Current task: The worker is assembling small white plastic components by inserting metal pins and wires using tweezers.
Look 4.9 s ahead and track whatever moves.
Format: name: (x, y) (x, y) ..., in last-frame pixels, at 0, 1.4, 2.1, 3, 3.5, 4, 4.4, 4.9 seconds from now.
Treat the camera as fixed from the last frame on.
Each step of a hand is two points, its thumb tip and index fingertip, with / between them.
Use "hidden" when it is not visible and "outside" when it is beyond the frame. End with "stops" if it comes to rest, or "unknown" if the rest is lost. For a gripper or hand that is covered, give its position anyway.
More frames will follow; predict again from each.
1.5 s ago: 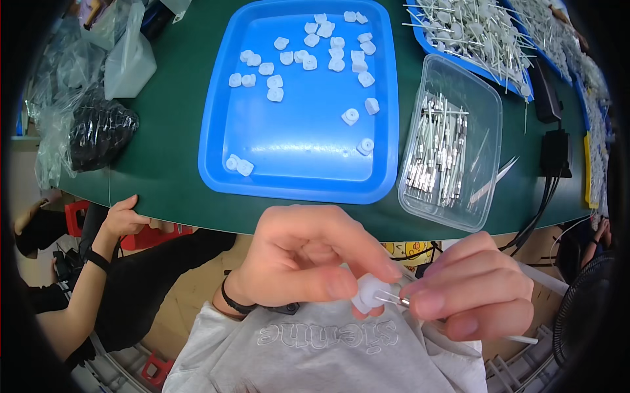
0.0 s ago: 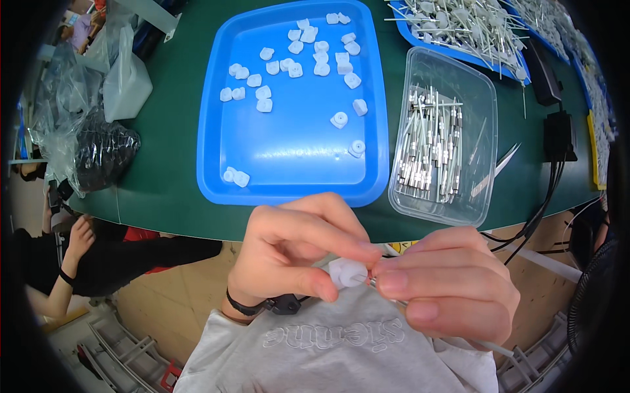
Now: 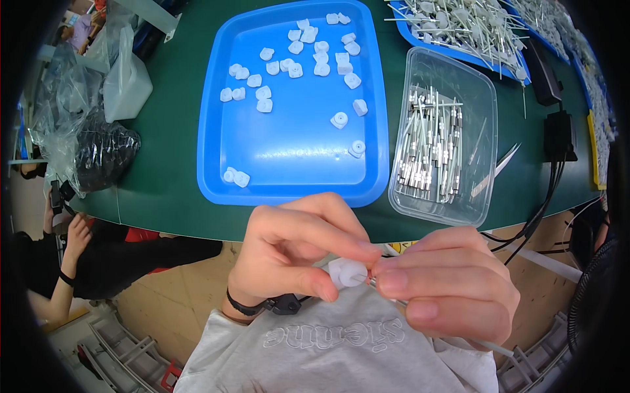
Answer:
white plastic cap: (348, 273) (376, 262) (368, 252) (400, 269) (386, 287) hidden hidden hidden
metal pin with white stem: (433, 316) (459, 279) (449, 274) (422, 219) (446, 240) (554, 40) hidden hidden
left hand: (326, 307)/(361, 248) (377, 296)/(376, 230) (374, 277)/(372, 227) (373, 282)/(387, 269) (376, 280)/(383, 271) (286, 175)/(280, 154) (213, 194)/(197, 173) (243, 171)/(230, 148)
right hand: (392, 308)/(416, 305) (403, 269)/(442, 266) (395, 260)/(421, 259) (425, 231)/(410, 212) (421, 275)/(417, 253) (527, 42)/(519, 28) (524, 66)/(518, 49) (486, 202)/(502, 211)

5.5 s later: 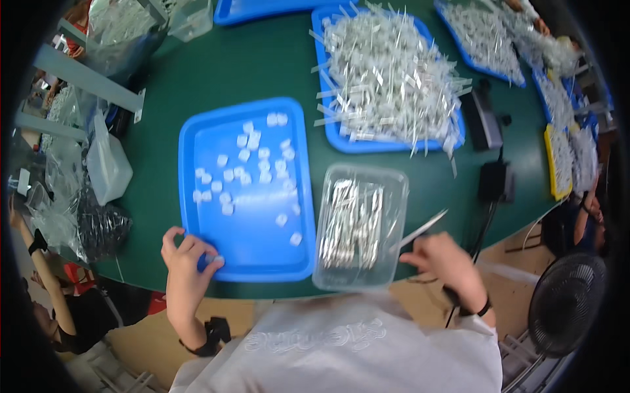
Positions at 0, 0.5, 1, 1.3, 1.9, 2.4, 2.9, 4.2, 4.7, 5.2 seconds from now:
white plastic cap: (216, 260) (214, 256) (256, 282) (290, 302) (311, 343) (313, 337) (323, 344) (322, 338) (326, 344) (327, 335)
metal pin with white stem: hidden hidden (344, 259) (372, 336) (364, 367) (362, 372) (368, 376) (370, 370) (375, 366) (373, 357)
left hand: (216, 266)/(209, 256) (214, 259)/(206, 267) (260, 293)/(246, 280) (290, 318)/(276, 296) (298, 360)/(300, 333) (298, 361)/(319, 321) (301, 357)/(317, 335) (303, 352)/(322, 322) (315, 350)/(321, 332) (325, 350)/(326, 322)
right hand: (408, 258)/(425, 259) (355, 238)/(364, 234) (356, 263)/(350, 252) (360, 333)/(358, 334) (341, 368)/(371, 367) (332, 369)/(365, 373) (336, 367)/(369, 378) (341, 361)/(359, 370) (339, 360)/(363, 364) (331, 348)/(360, 353)

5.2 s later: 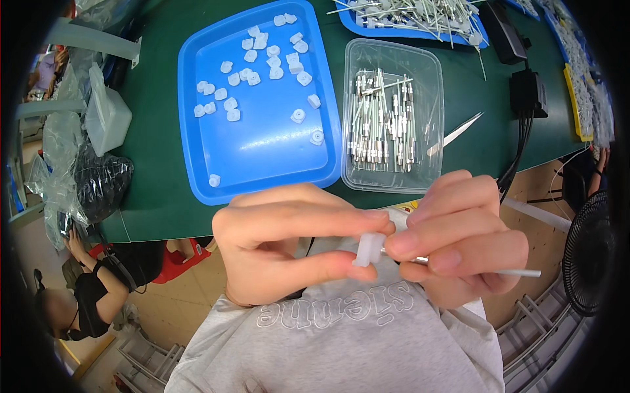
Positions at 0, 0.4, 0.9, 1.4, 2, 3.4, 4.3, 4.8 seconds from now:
white plastic cap: (369, 250) (370, 235) (390, 216) (390, 210) (345, 195) hidden hidden hidden
metal pin with white stem: (461, 265) (454, 231) (422, 162) (412, 155) (394, 143) hidden hidden hidden
white plastic cap: (233, 115) (233, 115) (233, 115) (233, 115) (233, 115) (228, 120) (197, 223) (234, 211)
white plastic cap: (230, 103) (230, 103) (230, 103) (230, 103) (230, 103) (225, 120) (205, 211) (218, 208)
metal pin with white stem: hidden hidden hidden hidden hidden hidden (420, 198) (435, 207)
left hand: (370, 273)/(372, 213) (370, 250)/(370, 194) (338, 230)/(369, 212) (362, 217)/(373, 211) (343, 195)/(344, 186) (239, 126)/(227, 112) (285, 260)/(282, 186) (285, 196)/(288, 196)
right hand: (383, 263)/(442, 255) (387, 244)/(438, 225) (412, 186)/(409, 163) (409, 176)/(399, 166) (367, 175)/(369, 154) (391, 111)/(401, 109) (404, 206)/(402, 160) (398, 228)/(417, 187)

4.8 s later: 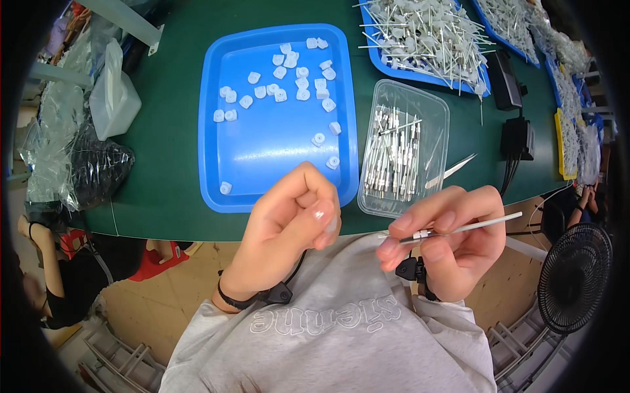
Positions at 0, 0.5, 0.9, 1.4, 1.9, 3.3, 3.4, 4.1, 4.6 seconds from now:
white plastic cap: (331, 225) (322, 212) (283, 174) (306, 172) (337, 187) (356, 219) (358, 219) (372, 248) (373, 255)
white plastic cap: (307, 221) (303, 220) (305, 215) (308, 207) (310, 200) (321, 229) (322, 230) (338, 241) hidden
metal pin with white stem: (453, 230) (466, 214) (479, 205) (494, 202) (495, 222) (485, 254) (485, 255) (454, 276) (447, 282)
left hand: (327, 214)/(328, 214) (342, 218)/(345, 224) (295, 168)/(320, 171) (295, 169)/(325, 152) (329, 198)/(344, 165) (345, 235)/(361, 195) (346, 236)/(362, 195) (350, 248)/(371, 232) (344, 252)/(381, 240)
right hand: (424, 244)/(442, 215) (442, 228)/(461, 206) (474, 214)/(480, 195) (498, 203)/(497, 189) (497, 229)/(500, 207) (479, 270)/(492, 244) (479, 272)/(490, 245) (405, 269)/(456, 260) (387, 271)/(437, 272)

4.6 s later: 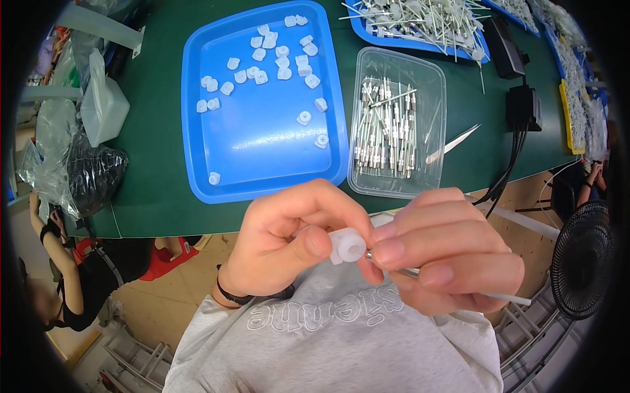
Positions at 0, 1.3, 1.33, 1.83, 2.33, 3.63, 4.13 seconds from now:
white plastic cap: (346, 246) (341, 257) (341, 256) (345, 252) (358, 230) (383, 228) (381, 228)
white plastic cap: hidden hidden hidden (308, 237) (294, 229) (301, 244) (303, 241)
metal pin with white stem: (445, 278) (437, 290) (437, 290) (434, 290) (448, 244) (417, 171) (408, 169)
left hand: (311, 242)/(365, 225) (309, 249)/(358, 245) (309, 248)/(358, 244) (326, 249)/(362, 231) (361, 258)/(362, 196) (368, 243)/(375, 232) (358, 234)/(374, 229)
right hand: (373, 263)/(430, 268) (369, 270)/(417, 279) (369, 269)/(418, 279) (366, 261)/(406, 266) (391, 246)/(426, 234) (418, 196)/(403, 173) (404, 198)/(396, 175)

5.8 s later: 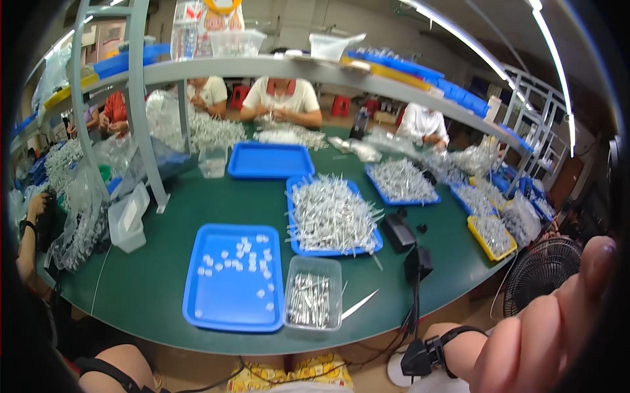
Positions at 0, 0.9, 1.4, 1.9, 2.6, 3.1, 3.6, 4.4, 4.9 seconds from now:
white plastic cap: hidden hidden hidden hidden (235, 211) (260, 211) (268, 214) (274, 222) (272, 225)
metal pin with white stem: hidden hidden hidden hidden (298, 268) (292, 235) (300, 235) (344, 223) (329, 235)

